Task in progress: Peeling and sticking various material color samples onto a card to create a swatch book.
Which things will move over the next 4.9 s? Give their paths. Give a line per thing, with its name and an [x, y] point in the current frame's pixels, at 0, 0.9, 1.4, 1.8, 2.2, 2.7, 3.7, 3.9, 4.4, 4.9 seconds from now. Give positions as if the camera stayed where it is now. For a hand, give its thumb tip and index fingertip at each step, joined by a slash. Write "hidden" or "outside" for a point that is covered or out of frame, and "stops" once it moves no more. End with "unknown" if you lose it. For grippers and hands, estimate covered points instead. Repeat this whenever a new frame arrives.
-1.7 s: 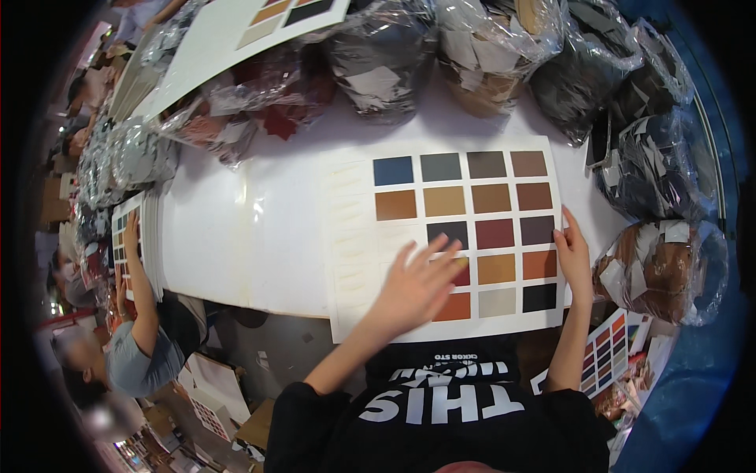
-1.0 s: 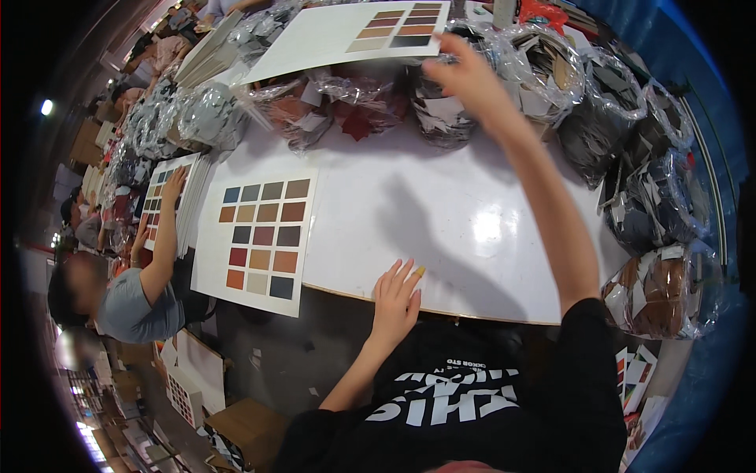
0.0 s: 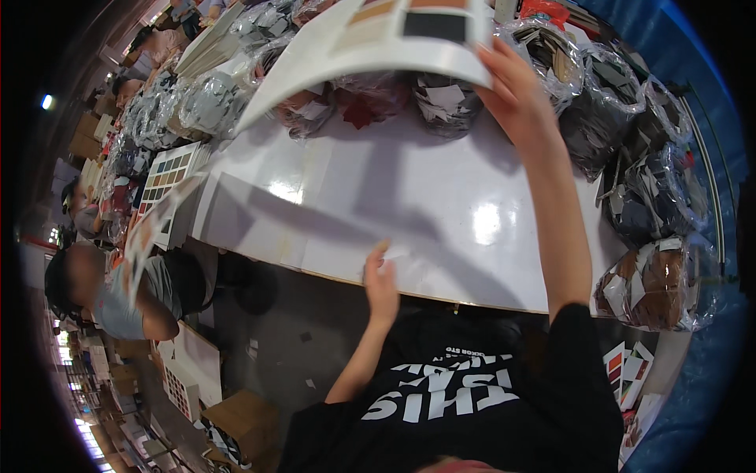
white swatch card: [366, 41] [479, 243] stops
dark red swatch: hidden hidden hidden hidden hidden hidden [357, 55] [365, 60] [537, 252] [486, 268]
orange swatch: hidden hidden hidden hidden hidden hidden [307, 54] [301, 54] [311, 58] [466, 294]
left hand: [389, 262]/[386, 242] [464, 375]/[498, 336] [442, 398]/[440, 384] unknown
right hand: [486, 50]/[473, 40] [605, 379]/[571, 324] unknown

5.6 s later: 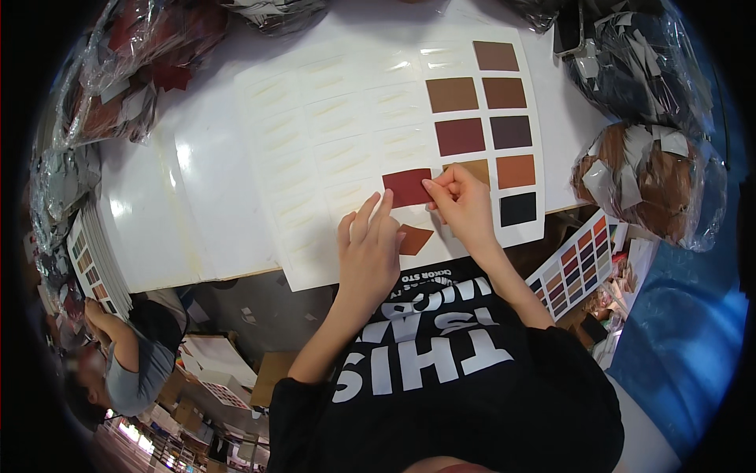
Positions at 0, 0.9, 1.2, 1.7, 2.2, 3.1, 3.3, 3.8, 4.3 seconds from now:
charcoal swatch: hidden hidden hidden hidden hidden hidden hidden [214, 5] [339, 191]
left hand: [398, 233]/[392, 230] [385, 253]/[394, 238] [372, 256]/[374, 250] [395, 261]/[397, 237] [382, 234]/[385, 212] unknown
right hand: [427, 181]/[437, 191] [423, 246]/[428, 242] [431, 224]/[445, 231] [430, 221]/[441, 228] [437, 202]/[470, 207] [461, 9]/[481, 19] unknown

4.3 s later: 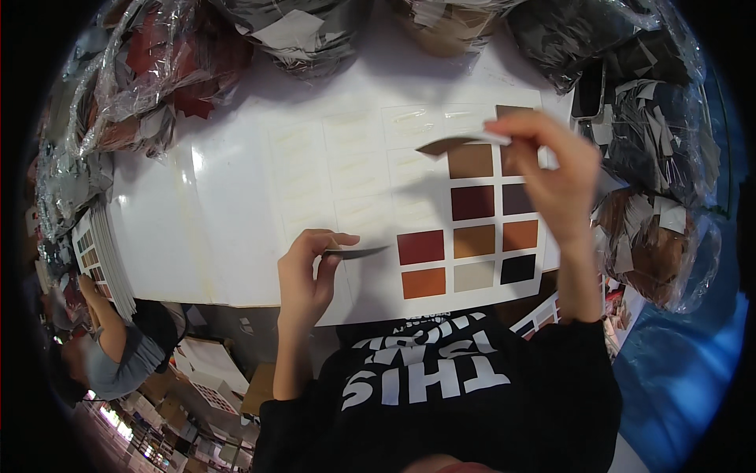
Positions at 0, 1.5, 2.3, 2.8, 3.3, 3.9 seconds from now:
charcoal swatch: [357, 252] [403, 205] [414, 212] [415, 207] [418, 203] hidden
tan swatch: [458, 141] [412, 168] stops
left hand: [336, 245]/[333, 243] [384, 210]/[391, 177] [362, 238]/[366, 218] [392, 245]/[395, 222] [420, 248]/[427, 216] [450, 203]/[448, 162]
right hand: [506, 134]/[496, 121] [436, 167]/[454, 171] [441, 216]/[443, 219] [441, 213]/[443, 218] [442, 212]/[451, 220] [502, 234]/[511, 236]

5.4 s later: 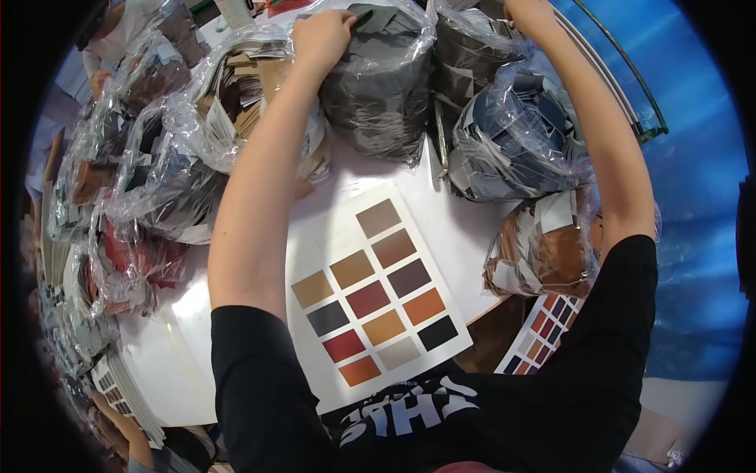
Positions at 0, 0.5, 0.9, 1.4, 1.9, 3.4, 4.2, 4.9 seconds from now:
gray-green swatch: [369, 17] [377, 71] [290, 317] [335, 317] [321, 286] [297, 279] [293, 260] [294, 260]
olive-gray swatch: hidden hidden outside [383, 245] [342, 239] [335, 238] stops
left hand: [358, 22]/[349, 16] [349, 82]/[352, 70] [293, 331]/[287, 321] [324, 321]/[326, 313] [316, 301]/[312, 297] [291, 293]/[289, 290] [301, 298]/[292, 274] [317, 287]/[304, 261]
right hand: [505, 17]/[506, 15] [512, 16]/[512, 15] outside [414, 234]/[400, 216] [355, 229]/[363, 231] [320, 277]/[330, 276] [317, 257]/[326, 263] [331, 261]/[351, 262]

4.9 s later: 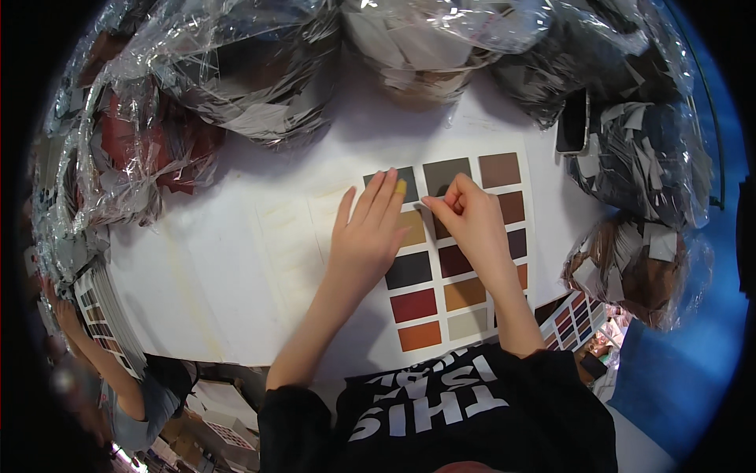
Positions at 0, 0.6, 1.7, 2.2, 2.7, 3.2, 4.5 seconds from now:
navy blue swatch: hidden hidden [599, 327] [360, 324] [354, 333] [338, 291] [329, 204]
caramel brown swatch: hidden hidden [663, 243] [589, 229] [355, 233] [351, 241] [343, 241]
left hand: [401, 225]/[397, 189] [560, 199]/[582, 172] [540, 317]/[558, 305] [329, 314]/[332, 306] [343, 317]/[337, 316] [333, 285]/[326, 286] [296, 248]/[289, 222]
right hand: [433, 198]/[458, 207] [532, 296]/[543, 301] [659, 260]/[669, 249] [603, 274]/[607, 250] [374, 230]/[381, 234] [370, 237]/[377, 243] [358, 196]/[369, 202]

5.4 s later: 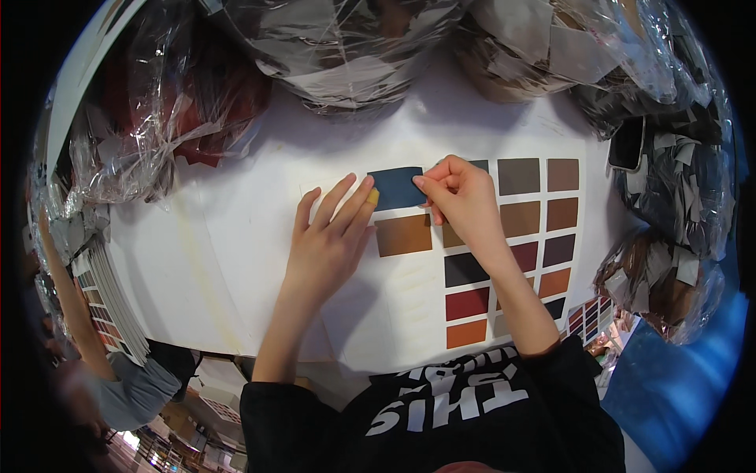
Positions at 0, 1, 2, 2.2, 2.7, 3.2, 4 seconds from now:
white swatch card: [446, 260] [450, 249] [101, 311] stops
white swatch card: [80, 69] [80, 69] hidden hidden hidden [318, 324] [444, 254]
left hand: [364, 228]/[372, 199] [386, 231]/[391, 190] outside outside outside [253, 423]/[232, 382] [310, 302]/[285, 283]
right hand: [418, 179]/[427, 188] [575, 234]/[583, 210] outside outside unknown

